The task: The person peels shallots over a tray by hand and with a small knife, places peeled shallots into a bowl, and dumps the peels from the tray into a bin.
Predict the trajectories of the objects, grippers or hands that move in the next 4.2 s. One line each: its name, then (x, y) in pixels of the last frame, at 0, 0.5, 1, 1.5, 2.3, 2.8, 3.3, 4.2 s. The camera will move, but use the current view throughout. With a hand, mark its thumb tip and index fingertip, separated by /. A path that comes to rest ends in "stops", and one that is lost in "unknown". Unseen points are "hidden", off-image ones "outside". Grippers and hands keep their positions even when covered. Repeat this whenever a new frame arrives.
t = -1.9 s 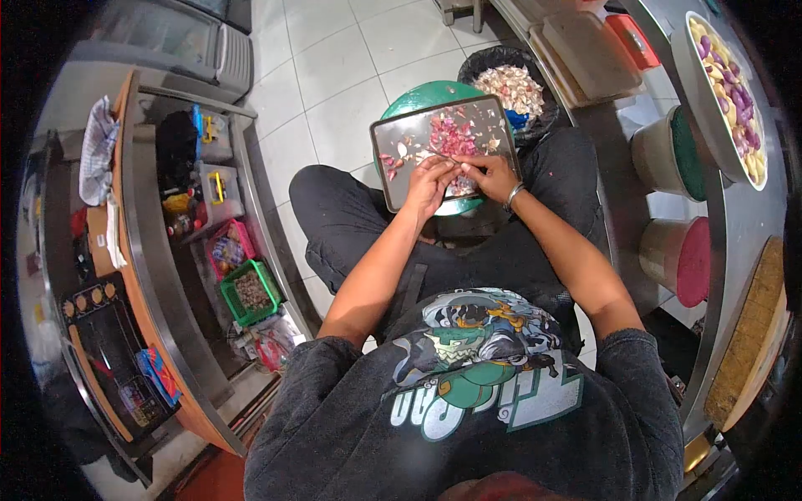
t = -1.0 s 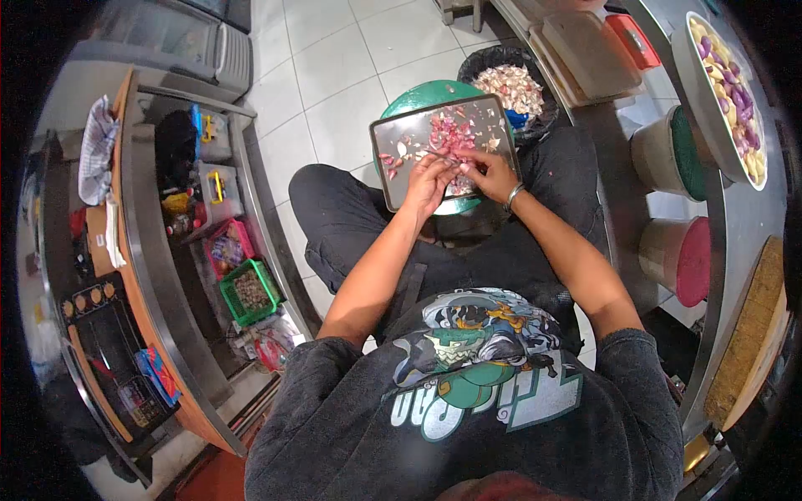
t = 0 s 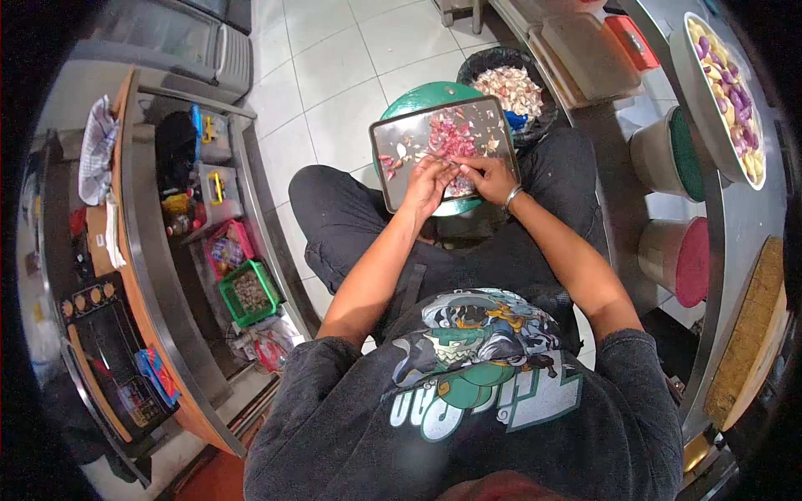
small knife: (445, 158) (446, 156) (446, 155) (441, 158) (463, 147) (469, 150) (466, 148) (446, 155)
right hand: (463, 168)/(455, 160) (464, 167)/(457, 158) (463, 168)/(457, 157) (463, 169)/(455, 161) (470, 158)/(467, 149) (470, 155)/(475, 147) (469, 159)/(472, 148) (465, 169)/(458, 157)

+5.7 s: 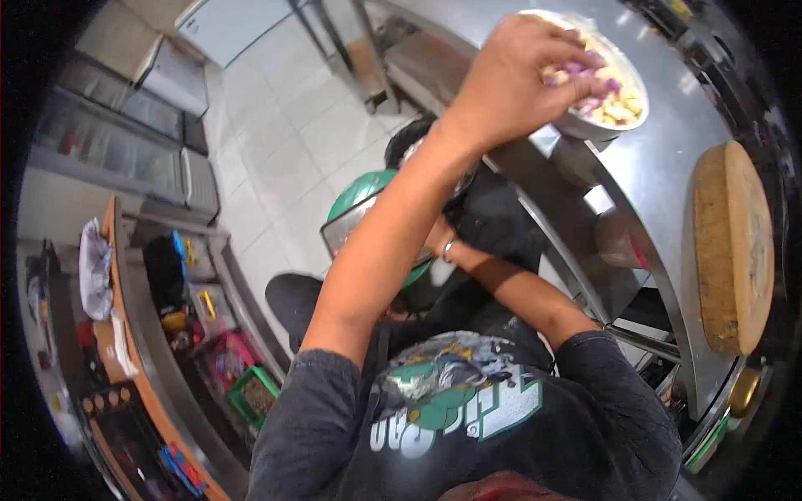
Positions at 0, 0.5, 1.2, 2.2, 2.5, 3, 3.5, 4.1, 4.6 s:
small knife: hidden (399, 215) (391, 223) (378, 239) (380, 236) (384, 237) (395, 226) (384, 236) (391, 227)
small purple shallot: (346, 255) (346, 255) (358, 248) (392, 245) (393, 240) (388, 240) (384, 234) (388, 240) (384, 235)
left hand: (599, 87)/(592, 64) (335, 252)/(332, 251) (358, 245)/(354, 246) (385, 244)/(389, 239) (387, 243)/(388, 241) (383, 243)/(386, 238) (380, 242)/(382, 233) (387, 243)/(388, 236) (377, 239)/(382, 233)
right hand: (409, 223)/(413, 214) (406, 222)/(409, 214) (400, 233)/(400, 222) (396, 243)/(390, 236) (397, 241)/(394, 235) (396, 240)/(395, 236) (401, 230)/(402, 228) (398, 240)/(392, 235) (399, 230)/(398, 223)

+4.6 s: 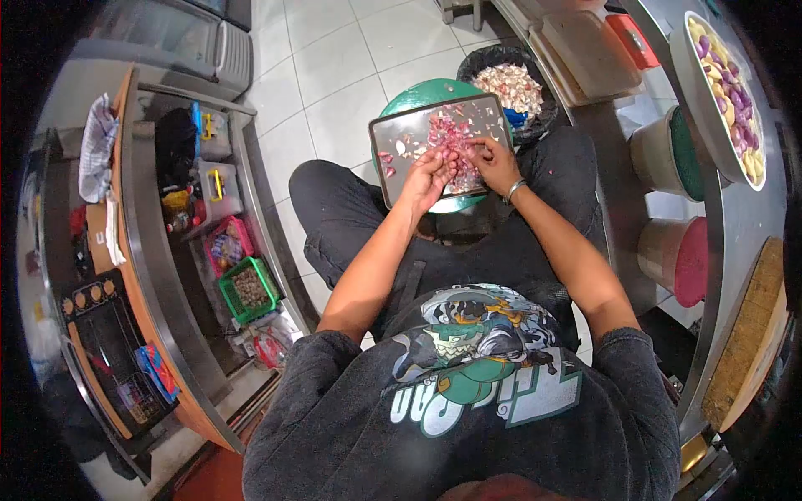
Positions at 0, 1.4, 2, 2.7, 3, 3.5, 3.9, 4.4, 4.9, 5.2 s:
left hand: (439, 154)/(445, 148) (455, 165)/(453, 156) (443, 154)/(447, 153) (448, 157)/(449, 153) (454, 162)/(454, 157) (446, 157)/(450, 153) stops

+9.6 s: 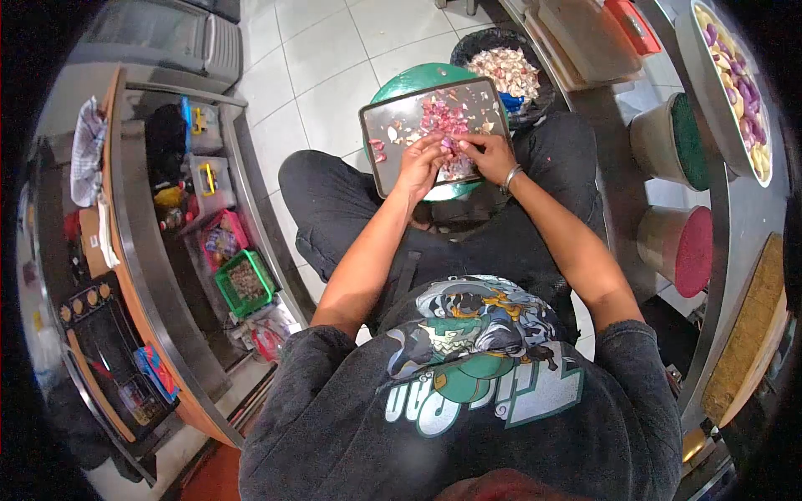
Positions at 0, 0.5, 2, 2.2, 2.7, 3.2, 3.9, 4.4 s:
small knife: (450, 137) (453, 133) (438, 135) (437, 136) (449, 135) hidden hidden (465, 121)
right hand: (463, 145)/(458, 139) (465, 141)/(462, 134) (458, 148)/(455, 134) (459, 149)/(451, 139) (462, 144)/(456, 136) (466, 136)/(465, 132) (473, 130)/(479, 124) (474, 133)/(479, 126)

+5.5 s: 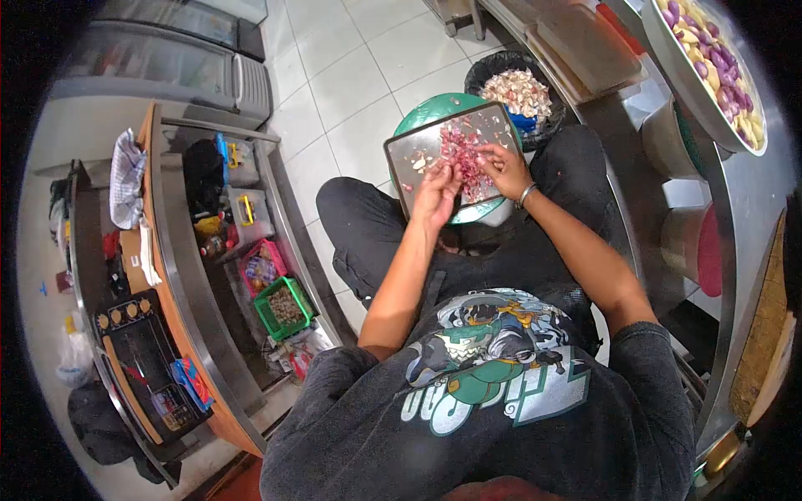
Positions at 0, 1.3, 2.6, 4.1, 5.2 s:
small knife: (471, 149) (457, 163) (454, 161) (466, 161) (463, 163)
small reddish shallot: (447, 168) (467, 172) stops
left hand: (447, 167)/(446, 161) (465, 172)/(465, 170) (462, 170)/(459, 166) (467, 174)/(470, 167) (458, 168)/(458, 161)

